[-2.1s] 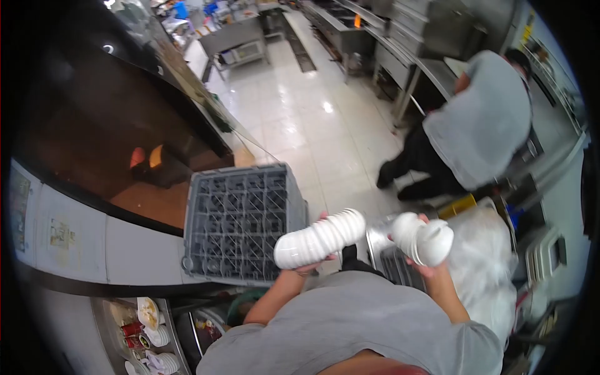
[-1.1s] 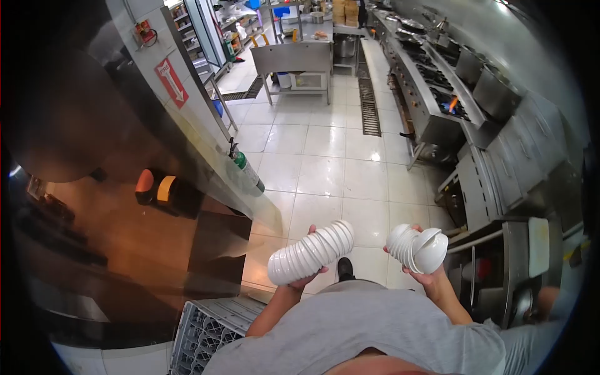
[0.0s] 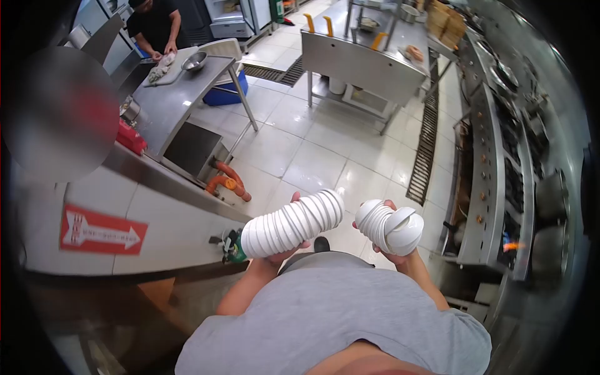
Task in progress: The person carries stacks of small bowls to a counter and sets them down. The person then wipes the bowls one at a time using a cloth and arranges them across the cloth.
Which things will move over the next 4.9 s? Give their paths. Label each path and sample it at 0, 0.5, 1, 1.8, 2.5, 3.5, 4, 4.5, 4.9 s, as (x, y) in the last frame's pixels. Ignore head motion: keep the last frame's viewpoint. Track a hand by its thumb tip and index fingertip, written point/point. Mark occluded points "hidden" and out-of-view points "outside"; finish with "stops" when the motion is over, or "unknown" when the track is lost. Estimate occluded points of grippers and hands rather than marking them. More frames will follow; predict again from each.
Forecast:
tall stack of small white bowls: (292, 224) (255, 60) (260, 11) outside outside outside outside outside outside
short stack of small white bowls: (389, 227) (315, 39) outside outside outside outside outside outside outside
left hand: (268, 212)/(294, 194) (240, 81)/(260, 75) (248, 29)/(260, 27) outside outside outside outside outside outside
right hand: (402, 208)/(385, 203) (337, 56)/(327, 58) (310, 8)/(304, 9) outside outside outside outside outside outside

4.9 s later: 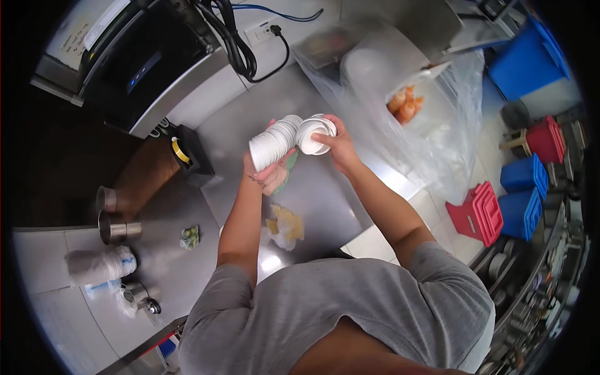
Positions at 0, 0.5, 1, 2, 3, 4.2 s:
tall stack of small white bowls: (274, 142) (270, 105) (265, 111) (266, 116) stops
short stack of small white bowls: (316, 134) (301, 101) (296, 91) (310, 97) stops
left hand: (260, 135)/(277, 122) (275, 116)/(271, 88) (272, 109)/(245, 99) (372, 235)/(380, 222) (418, 197)/(414, 178) (439, 277)/(454, 264)
right hand: (315, 136)/(323, 117) (299, 112)/(299, 87) (291, 109)/(308, 83) (382, 316)/(387, 311) (430, 250)/(423, 255) (559, 291)/(562, 287)

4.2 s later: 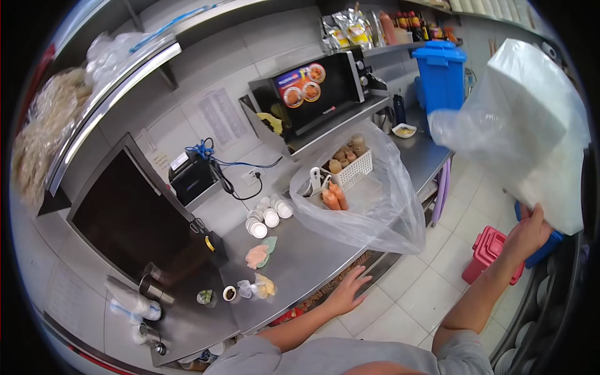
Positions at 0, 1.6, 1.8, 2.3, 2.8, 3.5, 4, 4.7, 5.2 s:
purple cloth: (441, 192) (441, 192) (441, 192) (441, 192) (441, 192) (461, 221) (447, 249) (348, 311) (289, 304)
left hand: (364, 295)/(369, 277) (344, 280)/(344, 270) (395, 258)/(397, 250) (434, 204)/(436, 200) (462, 171)/(461, 170) (459, 173)/(449, 171) (461, 241)/(457, 251) (348, 300)/(351, 300) (282, 294)/(286, 294)
right hand: (538, 207)/(545, 200) (440, 301)/(442, 298) (460, 361)/(460, 364) (459, 232)/(460, 229) (464, 194)/(465, 193) (464, 200)/(464, 205) (465, 205)/(460, 209) (307, 249)/(296, 244) (281, 229)/(282, 228)

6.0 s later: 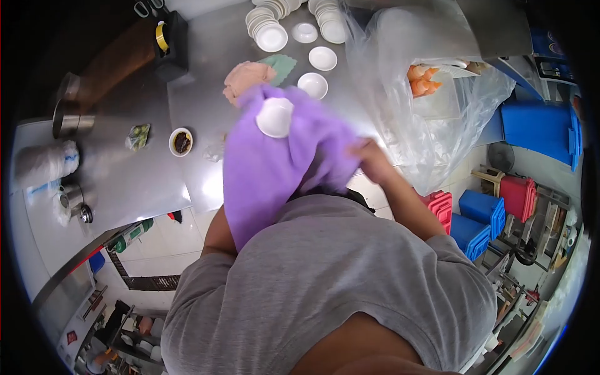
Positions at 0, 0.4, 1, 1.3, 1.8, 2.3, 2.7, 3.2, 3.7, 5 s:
purple cloth: (281, 155) (292, 160) (301, 159) (311, 155) (336, 151) (309, 119) (299, 128) (310, 107) (316, 82) (319, 124)
small white bowl: (275, 117) (289, 118) (314, 119) (339, 118) (427, 99) stops
left hand: (273, 153)/(277, 150) (305, 153)/(306, 146) (308, 139)/(309, 130) (319, 128)/(316, 120) (315, 152)/(311, 134) (296, 107)/(290, 84) (296, 120)/(295, 94) (315, 114)/(315, 94) (319, 112)/(314, 92) (304, 152)/(305, 140)
right hand: (343, 155)/(332, 142) (313, 137)/(313, 119) (356, 139)/(367, 117) (358, 133)/(363, 118) (437, 104)/(437, 100) (322, 101)/(319, 84) (312, 113)/(309, 104) (323, 77)/(314, 62) (342, 40)/(341, 24) (348, 133)/(351, 102)

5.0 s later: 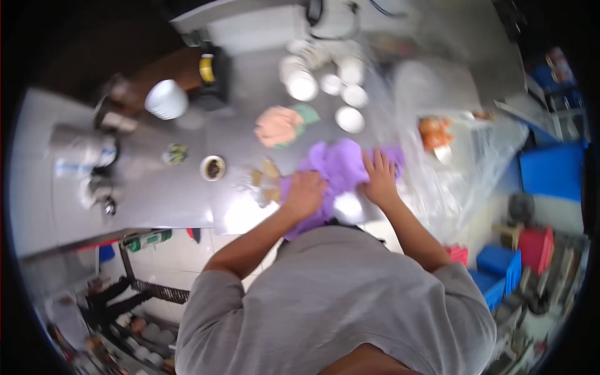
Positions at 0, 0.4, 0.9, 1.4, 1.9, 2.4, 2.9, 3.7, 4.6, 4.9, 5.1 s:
purple cloth: (337, 171) (323, 166) (309, 163) (322, 172) (315, 155) (319, 144) (323, 146) (377, 84) (321, 166) (324, 166) (332, 153)
small white bowl: hidden hidden (337, 162) (335, 166) (333, 171) (333, 171) (338, 169) (449, 137) stops
left hand: (320, 195)/(322, 184) (320, 173)/(318, 160) (303, 153)/(293, 141) (317, 170)/(305, 145) (304, 133)/(302, 136) (290, 134)/(295, 132) (297, 148)/(303, 147) (354, 32)/(351, 17) (332, 108)/(334, 95) (346, 107)/(351, 104) (336, 116)/(341, 115)
right hand: (362, 182)/(366, 152) (346, 156)/(348, 146) (345, 139)/(345, 141) (339, 170)/(342, 150) (353, 134)/(353, 120) (348, 162)/(357, 142) (336, 186)/(334, 173) (439, 145)/(448, 139) (345, 141)/(342, 128) (350, 140)/(348, 129) (358, 122)/(362, 105)

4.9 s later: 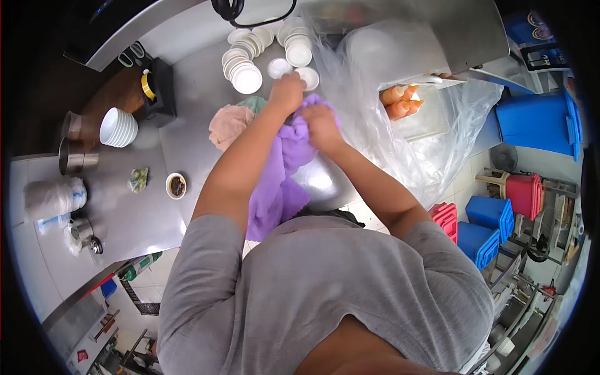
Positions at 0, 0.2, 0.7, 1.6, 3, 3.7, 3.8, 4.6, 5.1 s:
purple cloth: (286, 159) (290, 147) (283, 166) (288, 157) (309, 159) (320, 130) (318, 119) (302, 141) (311, 148)
small white bowl: (307, 79) (295, 88) (322, 87) (322, 87) (322, 87) (325, 87) hidden hidden hidden
small white bowl: hidden hidden hidden (308, 62) (308, 62) (308, 62) (297, 77) (296, 93) (292, 109)
left hand: (298, 90)/(304, 86) (289, 103)/(294, 101) (280, 70)/(286, 61) (281, 116)/(275, 96) (298, 129)/(297, 122) (304, 85)/(304, 77) (300, 98)/(300, 90) (280, 116)/(276, 119) (295, 117)/(284, 109)
right hand: (309, 125)/(304, 115) (312, 107)/(313, 88) (291, 135)/(289, 126) (309, 111)/(311, 95) (321, 144)/(312, 133) (333, 101)/(343, 80) (325, 83)/(330, 62) (313, 87)/(310, 81) (322, 104)/(317, 91)

